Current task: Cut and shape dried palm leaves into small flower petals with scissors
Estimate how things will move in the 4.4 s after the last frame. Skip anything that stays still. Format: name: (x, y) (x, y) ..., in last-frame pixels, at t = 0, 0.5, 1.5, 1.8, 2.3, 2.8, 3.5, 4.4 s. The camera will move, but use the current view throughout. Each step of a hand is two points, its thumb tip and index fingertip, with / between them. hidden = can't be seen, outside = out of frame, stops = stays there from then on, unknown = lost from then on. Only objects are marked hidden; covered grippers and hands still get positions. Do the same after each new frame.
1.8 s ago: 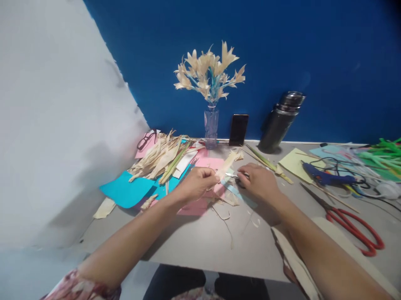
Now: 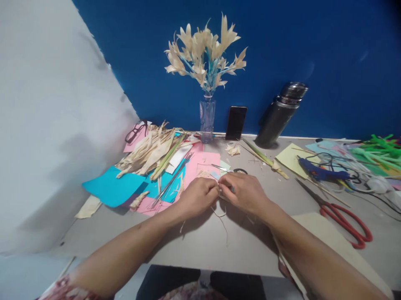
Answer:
long dried palm leaf strip: (218, 188) (215, 187) (219, 182) (216, 188) (212, 179) (211, 187) (209, 186) (209, 169)
left hand: (216, 190)/(215, 202) (216, 188)/(213, 199) (216, 186)/(213, 197) (214, 189)/(212, 199) (199, 180)/(198, 186) (207, 188)/(208, 196) (203, 188)/(203, 194) (204, 174)/(213, 167)
right hand: (222, 186)/(221, 187) (227, 183)/(220, 173) (235, 176)/(229, 176) (223, 188)/(220, 187) (230, 182)/(233, 192) (220, 188)/(227, 197) (222, 186)/(229, 194) (239, 180)/(240, 178)

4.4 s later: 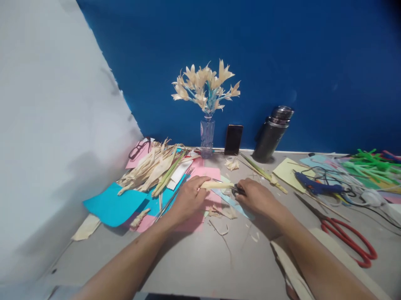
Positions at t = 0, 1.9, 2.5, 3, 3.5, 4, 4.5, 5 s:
small black-handled scissors: (236, 189) (224, 195) (233, 178) (233, 192) (234, 190) (223, 185) stops
long dried palm leaf strip: (214, 185) (207, 177) (198, 186) (213, 183) stops
small dried palm leaf piece: hidden hidden hidden hidden (204, 166) (220, 188) (220, 190) (222, 185)
left hand: (207, 189)/(215, 182) (207, 183)/(205, 185) (196, 172)/(199, 175) (205, 171)/(206, 171) (207, 163)/(208, 162) (219, 183)/(217, 180) (222, 191)/(217, 194) (216, 190)/(217, 189)
right hand: (240, 195)/(241, 193) (218, 202)/(232, 209) (231, 187)/(241, 193) (234, 200)/(239, 195) (238, 201)/(239, 193) (224, 191)/(227, 198) (227, 190)/(225, 201) (228, 191)/(228, 195)

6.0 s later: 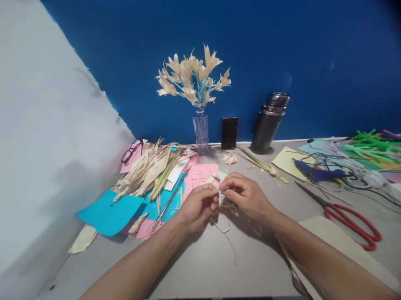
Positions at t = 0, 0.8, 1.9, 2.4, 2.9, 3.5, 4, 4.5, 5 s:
left hand: (219, 191)/(215, 194) (219, 192)/(220, 194) (219, 197)/(218, 197) (211, 197)/(208, 208) (215, 202)/(213, 212) (216, 201)/(215, 211) (216, 199)/(215, 208) (214, 201)/(216, 208) (212, 198)/(217, 198)
right hand: (226, 190)/(221, 191) (228, 192)/(225, 195) (222, 189)/(228, 197) (223, 197)/(229, 206) (222, 199)/(229, 207) (223, 197)/(229, 206) (223, 194)/(226, 203) (223, 197)/(226, 204) (224, 197)/(228, 204)

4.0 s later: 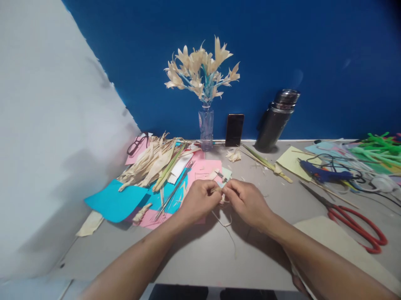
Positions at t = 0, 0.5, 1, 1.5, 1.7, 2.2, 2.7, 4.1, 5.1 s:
small dried palm leaf piece: (222, 193) (221, 194) (221, 194) (220, 192) (221, 192) (223, 193) (222, 192) (222, 180) (220, 179)
left hand: (219, 193)/(217, 202) (217, 196)/(218, 202) (215, 192)/(220, 193) (209, 187)/(213, 188) (214, 188)/(218, 188) (219, 193)/(222, 197) (216, 193)/(223, 193) (224, 183)/(222, 189) (224, 184)/(221, 185)
right hand: (226, 189)/(229, 199) (226, 193)/(228, 199) (227, 192)/(230, 199) (228, 191)/(232, 199) (228, 191)/(232, 199) (227, 190)/(230, 199) (227, 191)/(228, 199) (234, 182)/(227, 177) (222, 184)/(222, 189)

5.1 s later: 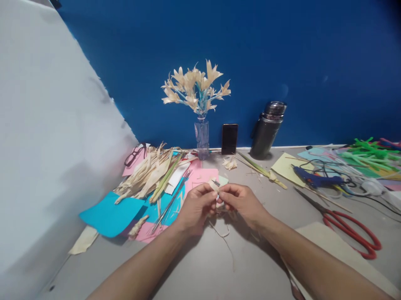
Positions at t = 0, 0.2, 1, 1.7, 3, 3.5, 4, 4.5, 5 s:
small black-handled scissors: (217, 184) (217, 184) (230, 194) (230, 186) (220, 202) (221, 203) (223, 200) (231, 178) (236, 179)
small dried palm leaf piece: (216, 188) (216, 192) (214, 187) (206, 184) (202, 185) (201, 185) (201, 183) (210, 187) (223, 199)
left hand: (220, 193)/(217, 194) (220, 192)/(214, 195) (215, 190)/(210, 190) (204, 185)/(201, 184) (202, 183)/(200, 174) (201, 183)/(199, 173) (200, 182)/(198, 173) (208, 186)/(206, 182) (224, 197)/(222, 198)
right hand: (217, 193)/(218, 198) (221, 195)/(220, 199) (239, 199)/(242, 197) (230, 195)/(234, 199) (224, 216)/(230, 221) (223, 217)/(235, 221) (224, 212)/(238, 219) (224, 193)/(221, 192) (224, 192)/(228, 187)

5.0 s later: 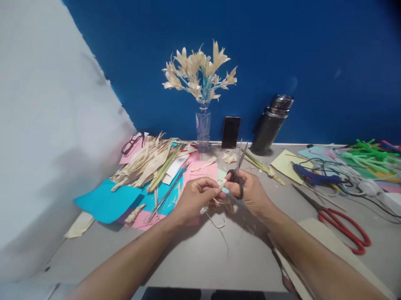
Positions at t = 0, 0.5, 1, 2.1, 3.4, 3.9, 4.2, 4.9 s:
small black-handled scissors: (236, 172) (215, 187) (212, 192) (211, 196) (210, 198) (223, 183) (230, 180) (213, 193)
small dried palm leaf piece: (221, 192) (207, 178) (205, 181) (201, 181) (198, 179) (203, 175) (218, 188) (206, 182)
left hand: (223, 189)/(220, 191) (206, 175)/(203, 177) (207, 176)/(202, 178) (200, 176)/(198, 179) (199, 178)/(197, 180) (203, 173)/(201, 178) (219, 186)/(214, 189) (206, 177)/(203, 179)
right hand: (222, 184)/(227, 180) (208, 197)/(212, 207) (208, 202)/(215, 212) (204, 208)/(217, 219) (204, 210)/(217, 223) (210, 197)/(214, 199) (213, 194)/(219, 193) (207, 202)/(216, 218)

